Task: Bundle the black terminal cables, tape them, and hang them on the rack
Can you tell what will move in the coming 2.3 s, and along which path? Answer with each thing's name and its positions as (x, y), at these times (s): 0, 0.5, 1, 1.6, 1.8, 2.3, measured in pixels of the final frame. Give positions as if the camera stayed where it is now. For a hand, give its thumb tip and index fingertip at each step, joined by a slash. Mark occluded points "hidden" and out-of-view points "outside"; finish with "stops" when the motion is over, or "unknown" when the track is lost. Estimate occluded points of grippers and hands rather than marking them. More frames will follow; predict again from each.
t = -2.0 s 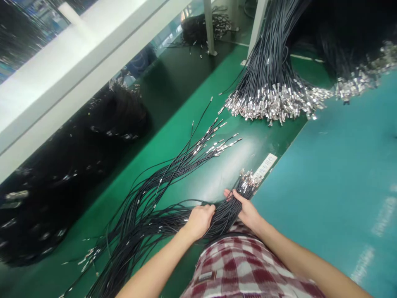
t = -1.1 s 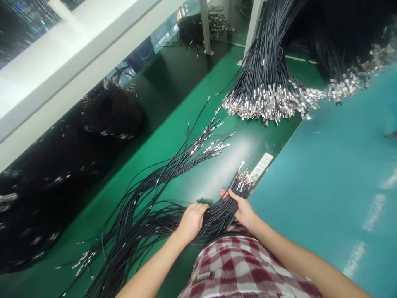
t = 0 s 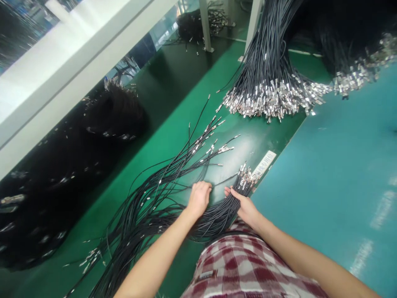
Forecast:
left hand: (210, 189)/(213, 191) (222, 191)/(222, 189) (223, 193)/(222, 196) (222, 204)/(225, 202) (210, 181)/(211, 178) (201, 181)/(202, 180)

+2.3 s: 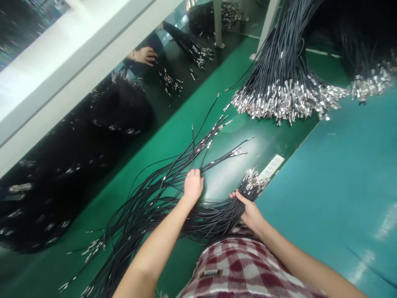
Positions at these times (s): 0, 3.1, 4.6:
left hand: (205, 180)/(205, 179) (210, 256)/(211, 245) outside/(288, 297)

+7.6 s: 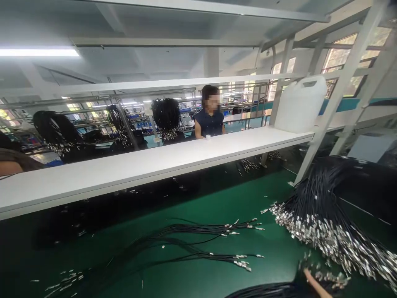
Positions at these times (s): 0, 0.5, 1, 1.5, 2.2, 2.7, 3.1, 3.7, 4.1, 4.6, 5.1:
bundle of black terminal cables: (267, 291) outside outside outside outside outside outside outside outside outside outside
small white tape roll: (208, 137) (208, 138) (214, 233) outside outside outside outside outside outside outside outside
right hand: (295, 253)/(297, 260) (209, 136)/(211, 131) (203, 239)/(207, 238) outside outside outside outside outside outside outside outside

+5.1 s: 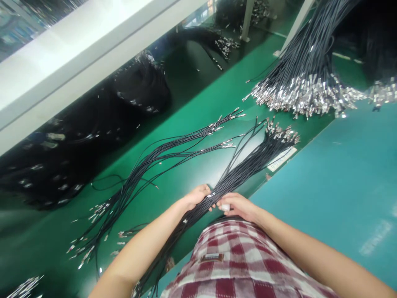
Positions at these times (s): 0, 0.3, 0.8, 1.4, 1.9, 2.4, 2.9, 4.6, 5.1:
bundle of black terminal cables: (211, 199) (212, 204) (221, 207) (214, 216) (219, 209) (228, 210) (231, 203) (238, 191) (226, 200)
small white tape roll: (225, 207) (222, 202) (218, 193) (221, 208) (220, 202) (220, 198) (220, 197) hidden (230, 210)
left hand: (215, 190)/(210, 194) (219, 199)/(214, 201) (222, 199)/(216, 203) (221, 201)/(219, 200) (222, 202)/(223, 205) (229, 200)/(221, 200) (225, 207)/(224, 200) (231, 203)/(221, 196) unknown
right hand: (220, 205)/(218, 203) (214, 200)/(214, 194) (221, 196)/(219, 189) (221, 208)/(211, 205) (226, 214)/(227, 213) (230, 199)/(229, 197) (226, 193)/(225, 197) (229, 191)/(222, 190) (222, 204)/(221, 197)

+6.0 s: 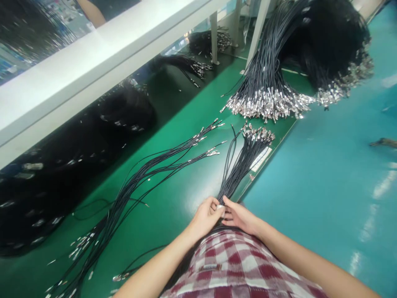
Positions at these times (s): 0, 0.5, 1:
bundle of black terminal cables: (220, 209) (216, 207) (204, 202)
small white tape roll: (220, 209) (231, 202) (241, 196)
left hand: (222, 208)/(219, 206) (226, 204)/(218, 209) (213, 209)/(209, 207)
right hand: (222, 196)/(218, 206) (222, 214)/(224, 215) (236, 199)/(235, 200)

